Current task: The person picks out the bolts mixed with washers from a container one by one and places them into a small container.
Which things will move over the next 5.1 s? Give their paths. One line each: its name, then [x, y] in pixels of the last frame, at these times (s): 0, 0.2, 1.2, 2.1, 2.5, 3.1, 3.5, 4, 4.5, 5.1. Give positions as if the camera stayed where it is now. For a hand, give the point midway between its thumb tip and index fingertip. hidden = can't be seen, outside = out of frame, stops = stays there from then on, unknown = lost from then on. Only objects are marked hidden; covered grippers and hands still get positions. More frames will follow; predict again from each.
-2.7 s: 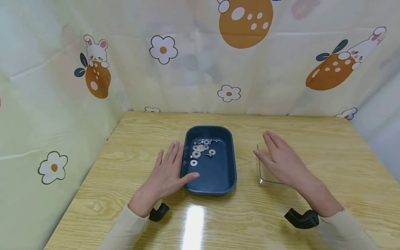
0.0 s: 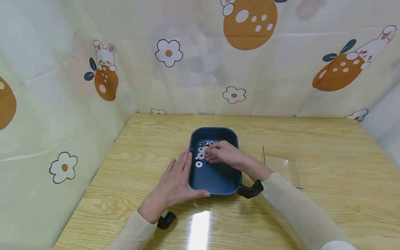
small metal bolt: [197, 159] [197, 159] [197, 159] [195, 160] [195, 160] [196, 160] [199, 158] [204, 157] [216, 152] [236, 147]
right hand: [213, 151] [210, 153] [206, 150] [202, 154] [200, 157] [201, 155] [204, 152] [207, 153] [219, 147] [238, 142]

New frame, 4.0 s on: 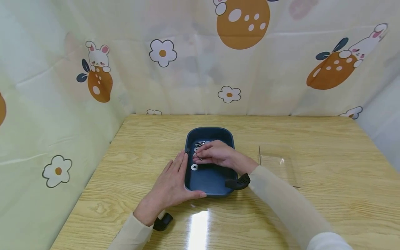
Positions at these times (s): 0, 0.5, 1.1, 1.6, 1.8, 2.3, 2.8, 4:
small metal bolt: [199, 158] [211, 152] [231, 146] [251, 147] [258, 148] [273, 150] [278, 153] [273, 156]
right hand: [203, 153] [215, 147] [234, 142] [252, 142] [259, 143] [273, 145] [278, 148] [274, 151]

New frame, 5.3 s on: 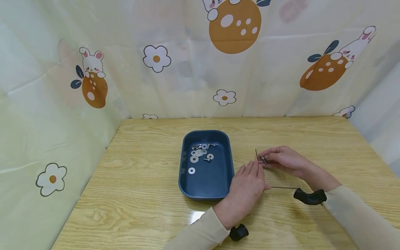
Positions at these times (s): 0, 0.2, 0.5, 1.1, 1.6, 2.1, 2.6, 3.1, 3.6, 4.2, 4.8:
small metal bolt: [264, 161] [261, 165] [262, 170] stops
left hand: [269, 173] [268, 173] [269, 173] [267, 171] [258, 168] [235, 162] [218, 160] [203, 162] [200, 166] stops
right hand: [267, 155] [267, 154] [268, 154] [269, 147] [267, 145] [262, 142] [250, 142] [244, 143] [237, 144] [225, 145] [215, 149]

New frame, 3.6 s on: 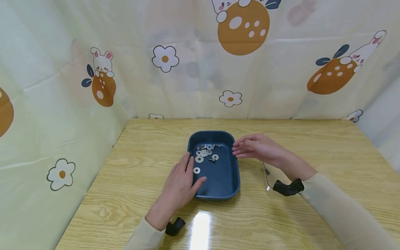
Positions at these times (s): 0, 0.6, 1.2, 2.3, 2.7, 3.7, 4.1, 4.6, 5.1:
small metal bolt: [212, 160] [212, 160] [212, 160] [203, 163] [196, 166] hidden hidden hidden hidden
right hand: [243, 145] [230, 145] [220, 149] [209, 157] [202, 160] [200, 159] stops

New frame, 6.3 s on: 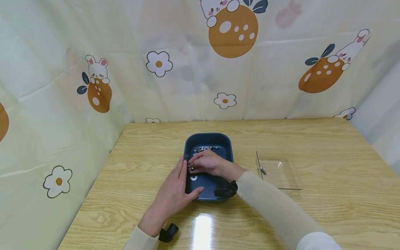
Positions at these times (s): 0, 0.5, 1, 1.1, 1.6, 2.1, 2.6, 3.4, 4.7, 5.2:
small metal bolt: [192, 168] [193, 168] [198, 164] [200, 162] [219, 156] [241, 154] [257, 155] [271, 160] [266, 164] [264, 165]
right hand: [196, 163] [197, 163] [202, 159] [203, 158] [223, 151] [244, 149] [259, 150] [273, 155] [269, 159] [269, 157]

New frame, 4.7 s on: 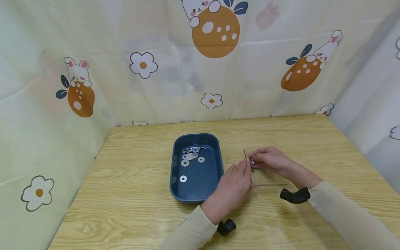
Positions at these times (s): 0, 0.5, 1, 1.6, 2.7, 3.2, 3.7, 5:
left hand: [258, 171] [258, 171] [257, 171] [245, 163] [207, 162] [195, 169] [188, 176] unknown
right hand: [256, 156] [256, 155] [257, 153] [257, 148] [235, 144] [227, 144] [219, 143] [203, 144]

